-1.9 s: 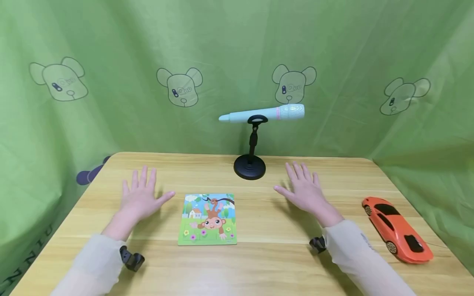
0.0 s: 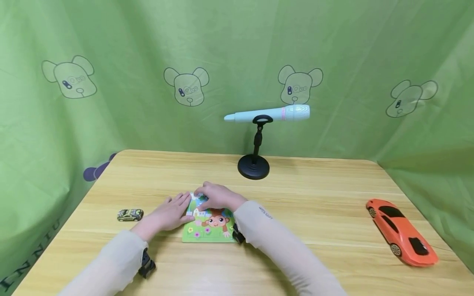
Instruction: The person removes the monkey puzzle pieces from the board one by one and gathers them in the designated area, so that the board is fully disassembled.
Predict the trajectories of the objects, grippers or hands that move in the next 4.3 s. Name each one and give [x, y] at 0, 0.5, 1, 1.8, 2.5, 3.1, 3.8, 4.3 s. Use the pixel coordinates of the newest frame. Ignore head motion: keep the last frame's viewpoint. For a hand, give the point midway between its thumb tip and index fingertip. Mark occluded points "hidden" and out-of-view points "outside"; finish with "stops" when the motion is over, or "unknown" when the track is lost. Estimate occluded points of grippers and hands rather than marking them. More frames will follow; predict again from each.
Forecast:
sky and leaves puzzle piece: [199, 201] [199, 201] [198, 200] [198, 201] [201, 199] [232, 196] [267, 198] [268, 197]
right hand: [208, 201] [209, 201] [207, 202] [207, 202] [213, 193] [246, 189] [279, 190] [278, 189]

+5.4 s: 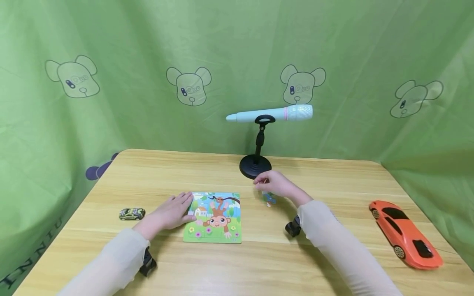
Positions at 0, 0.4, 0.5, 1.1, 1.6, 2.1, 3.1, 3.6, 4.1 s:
monkey tail and branch puzzle piece: [216, 201] [216, 201] [216, 201] [216, 201] [216, 201] [214, 201] [215, 200] [216, 199] [234, 195]
right hand: [265, 185] [238, 195] [235, 196] [222, 202] [220, 203] [220, 203] [228, 198] [229, 197] [249, 191]

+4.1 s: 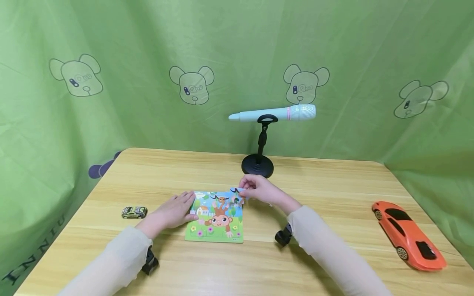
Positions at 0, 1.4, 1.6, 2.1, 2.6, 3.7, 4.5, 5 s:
monkey tail and branch puzzle piece: [236, 195] [300, 197] stops
right hand: [251, 191] [314, 191] [314, 192] [313, 192] [311, 188] [246, 201] [240, 207] [240, 206]

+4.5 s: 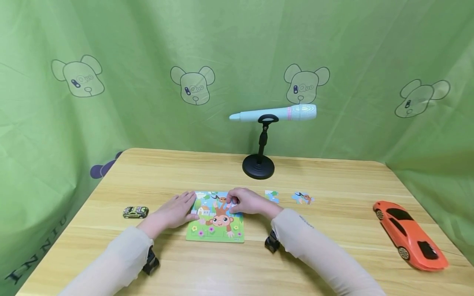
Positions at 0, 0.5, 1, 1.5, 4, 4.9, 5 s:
sky and branch tip puzzle piece: [233, 201] [233, 201] [233, 201] [233, 199] [334, 200] stops
right hand: [241, 207] [241, 206] [239, 201] [238, 199] [347, 196] [315, 180] [304, 181]

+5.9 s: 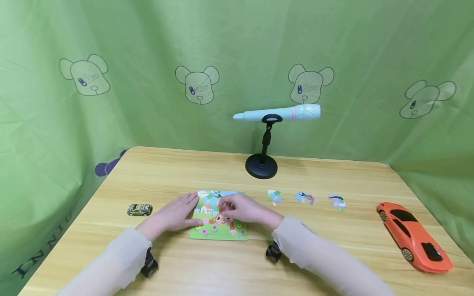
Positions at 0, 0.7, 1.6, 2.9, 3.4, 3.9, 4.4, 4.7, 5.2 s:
house and fence puzzle piece: [205, 212] [205, 212] [205, 212] [251, 213] [275, 219] [280, 223] stops
right hand: [232, 211] [220, 211] [222, 208] [267, 205] [290, 212] [294, 215] [293, 215] [292, 214] [275, 207]

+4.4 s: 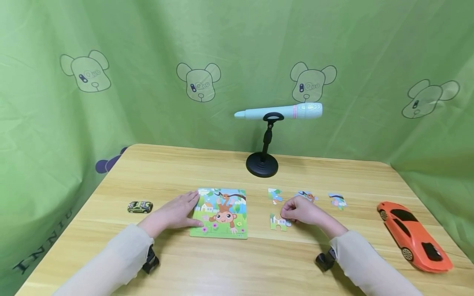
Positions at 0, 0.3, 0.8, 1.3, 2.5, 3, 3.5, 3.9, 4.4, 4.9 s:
monkey face puzzle piece: [221, 212] [221, 212] [221, 212] [221, 212] [221, 212] [222, 211] [221, 210] [222, 210] [238, 207] [277, 210]
right hand: [293, 214] [292, 213] [276, 205] [250, 207] [233, 205] [233, 207] [234, 201] [236, 199] [256, 198] [293, 200]

